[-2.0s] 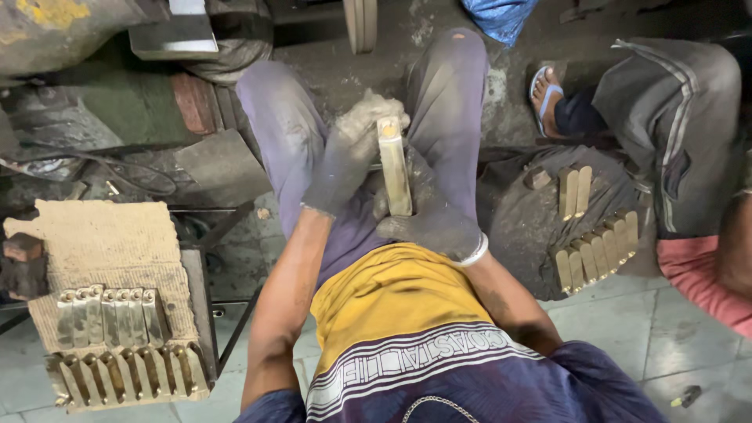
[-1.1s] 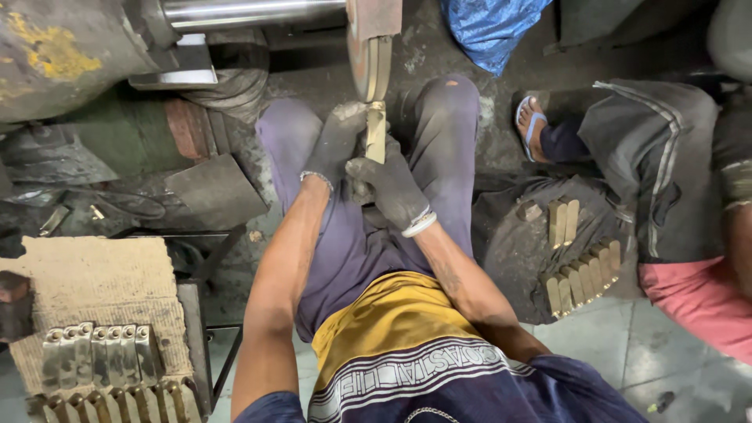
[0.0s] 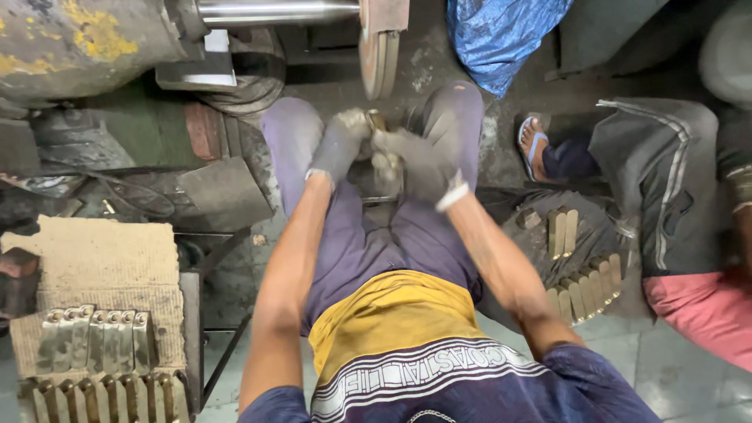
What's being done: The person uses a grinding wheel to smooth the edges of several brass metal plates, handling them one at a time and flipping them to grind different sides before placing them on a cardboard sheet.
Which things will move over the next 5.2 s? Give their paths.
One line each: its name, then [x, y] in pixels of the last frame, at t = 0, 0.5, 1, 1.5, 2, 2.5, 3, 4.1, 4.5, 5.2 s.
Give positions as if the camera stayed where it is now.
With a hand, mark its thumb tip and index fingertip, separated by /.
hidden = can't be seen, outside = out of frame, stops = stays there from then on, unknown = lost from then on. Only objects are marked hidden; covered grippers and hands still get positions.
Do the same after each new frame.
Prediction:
brass plate with a hole at one end: [378, 127] [406, 194] [367, 147] [373, 111] [378, 105] [403, 159] [410, 180] [366, 125] [180, 284] hidden
left hand: [367, 131]/[369, 133] [385, 212]/[383, 182] [364, 171]/[351, 152] [361, 137]/[350, 126] [362, 132]/[350, 125] [373, 174]/[380, 150] [376, 191]/[386, 164] [370, 138]/[352, 142] [207, 278]/[188, 281] [192, 224]/[185, 221]
right hand: [382, 142]/[386, 156] [404, 216]/[395, 191] [383, 142]/[371, 134] [384, 113]/[368, 111] [387, 106]/[375, 113] [409, 176]/[423, 129] [412, 190]/[415, 155] [372, 125]/[368, 126] [418, 150]/[420, 139] [597, 202]/[612, 189]

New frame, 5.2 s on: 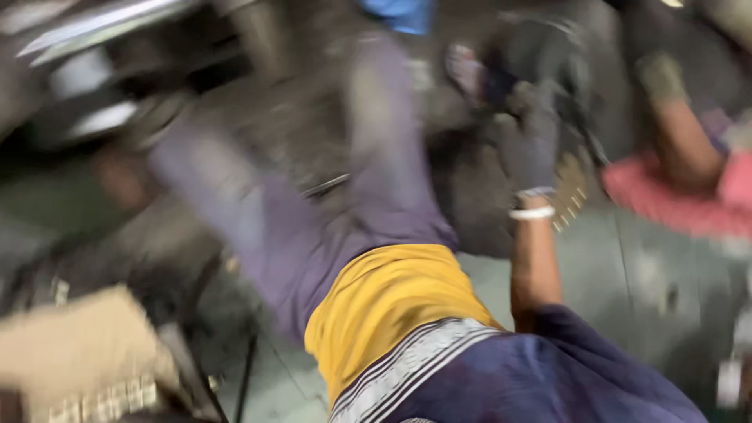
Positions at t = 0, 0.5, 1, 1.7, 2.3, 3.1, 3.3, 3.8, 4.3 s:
brass plate with a rounded end: [507, 218] [507, 218] [514, 229] [514, 202] [332, 139] [259, 116] [282, 104] [261, 110] [267, 109]
small brown polishing compound block: [456, 147] [456, 147] [456, 147] [456, 147] [452, 141] [444, 130] [376, 112] [305, 100] [336, 73]
left hand: [109, 281]/[101, 280] [339, 102]/[340, 89] [412, 146]/[417, 137] [423, 161]/[432, 149] [291, 146]/[300, 140] [224, 123]/[230, 123] [242, 114]/[247, 113] [239, 116]/[234, 108] [235, 118]/[233, 110]
right hand: [506, 118]/[515, 100] [541, 202]/[547, 193] [481, 219]/[478, 210] [529, 192]/[535, 186] [447, 149]/[451, 134] [445, 145]/[444, 124] [373, 129]/[368, 110] [300, 115]/[291, 105] [330, 93]/[330, 83]

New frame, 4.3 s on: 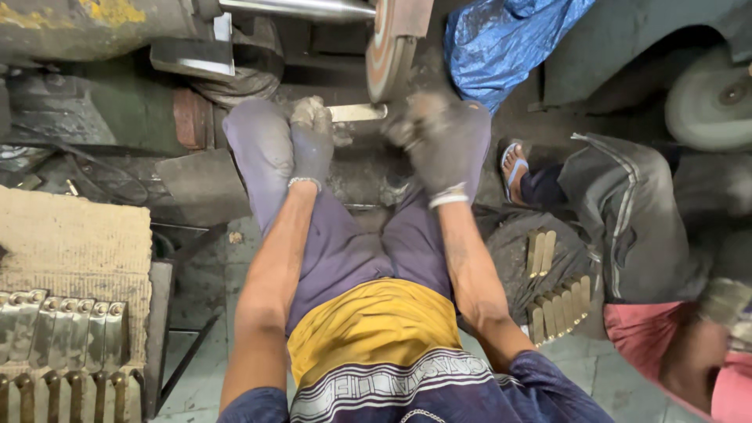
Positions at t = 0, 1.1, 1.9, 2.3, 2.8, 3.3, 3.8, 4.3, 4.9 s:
brass plate with a rounded end: [353, 113] [380, 162] [382, 115] [391, 111] [398, 112] [381, 109] [386, 113] [375, 110] [374, 112]
small brown polishing compound block: [423, 109] [500, 250] stops
left hand: [325, 109]/[326, 102] [343, 166]/[351, 162] [361, 118]/[366, 126] [373, 106]/[378, 114] [382, 107]/[387, 117] [364, 107]/[368, 118] [377, 106]/[379, 115] [355, 112]/[362, 121] [364, 104]/[368, 107]
right hand: [416, 122]/[420, 115] [384, 172]/[391, 151] [375, 124]/[362, 121] [379, 118]/[371, 109] [381, 127]/[377, 127] [373, 117]/[364, 114] [377, 120]/[374, 117] [365, 116]/[360, 113] [369, 114]/[368, 111]

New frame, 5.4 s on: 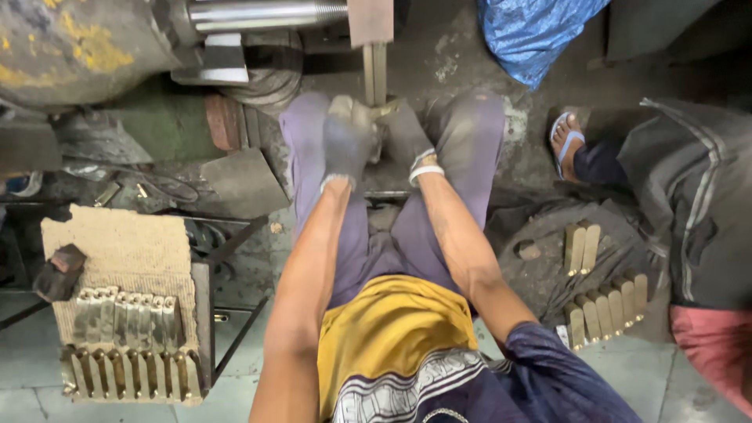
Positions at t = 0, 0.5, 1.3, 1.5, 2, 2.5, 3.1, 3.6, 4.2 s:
brass plate with a rounded end: [378, 112] [385, 214] [387, 177] [389, 145] [390, 121] [392, 118] [398, 118] [394, 114] [374, 196]
left hand: [362, 101]/[363, 115] [334, 209]/[343, 200] [367, 175]/[375, 162] [372, 141]/[377, 139] [379, 119]/[382, 118] [381, 114]/[382, 114] [388, 115]/[388, 112] [384, 114]/[384, 112] [362, 165]/[370, 154]
right hand: [373, 118]/[370, 119] [413, 224]/[431, 180] [383, 205]/[394, 166] [384, 170]/[400, 129] [383, 142]/[389, 123] [377, 134]/[382, 121] [383, 134]/[395, 118] [376, 129]/[382, 113] [365, 243]/[374, 190]

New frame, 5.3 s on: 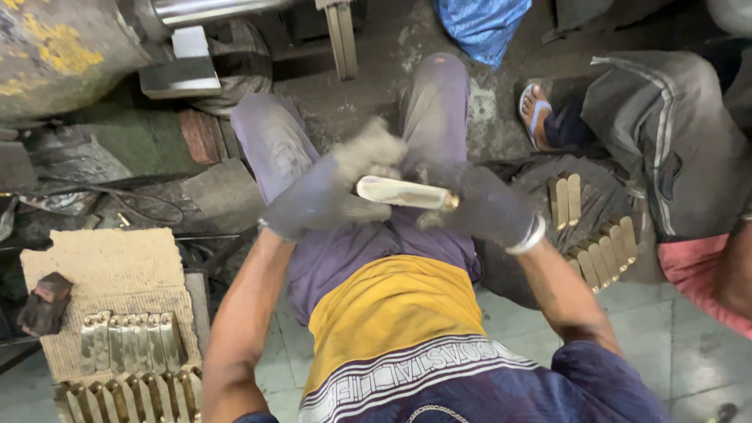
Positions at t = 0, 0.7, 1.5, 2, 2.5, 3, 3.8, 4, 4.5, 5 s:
brass plate with a rounded end: [407, 194] [371, 114] [376, 103] [378, 103] [383, 101] [378, 104] [375, 98] [372, 95] [372, 162] [388, 183]
left hand: [385, 203]/[400, 177] [370, 119]/[373, 114] [375, 107]/[380, 103] [374, 109]/[378, 104] [375, 108]/[384, 105] [374, 108]/[381, 105] [374, 111]/[380, 109] [369, 106]/[372, 105] [365, 150]/[364, 138] [365, 187]/[376, 146]
right hand: [422, 227]/[424, 180] [376, 136]/[387, 113] [374, 110]/[377, 91] [369, 109]/[376, 92] [370, 105]/[376, 82] [363, 105]/[374, 89] [357, 94]/[359, 85] [354, 92]/[358, 91] [375, 188]/[382, 155] [395, 209]/[406, 174]

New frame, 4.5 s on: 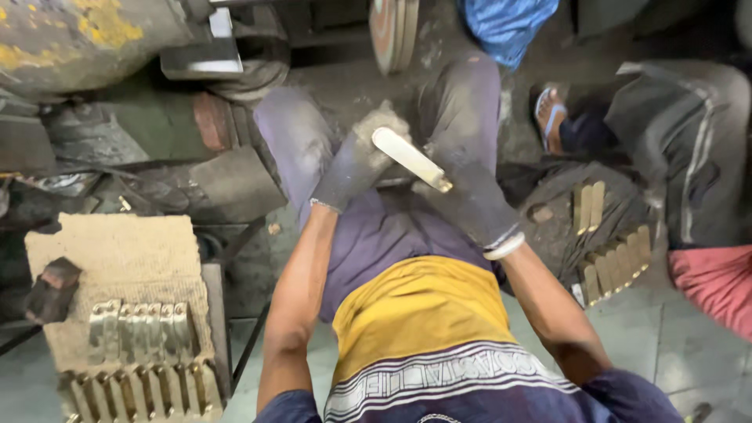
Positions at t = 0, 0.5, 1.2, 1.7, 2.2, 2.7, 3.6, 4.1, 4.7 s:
brass plate with a rounded end: [411, 159] [435, 183] [405, 107] [399, 91] [395, 89] [431, 163] [415, 148] [390, 93] [389, 85]
left hand: [401, 145]/[402, 133] [409, 185]/[425, 143] [405, 102]/[413, 100] [410, 94]/[415, 91] [404, 91]/[410, 81] [411, 144]/[419, 115] [405, 136]/[413, 115] [391, 98]/[393, 87] [392, 90]/[389, 80]
right hand: [416, 186]/[425, 152] [441, 210]/[456, 174] [401, 135]/[427, 100] [393, 112]/[409, 74] [389, 110]/[410, 86] [431, 197]/[446, 164] [423, 184]/[428, 158] [395, 113]/[394, 109] [392, 102]/[395, 100]

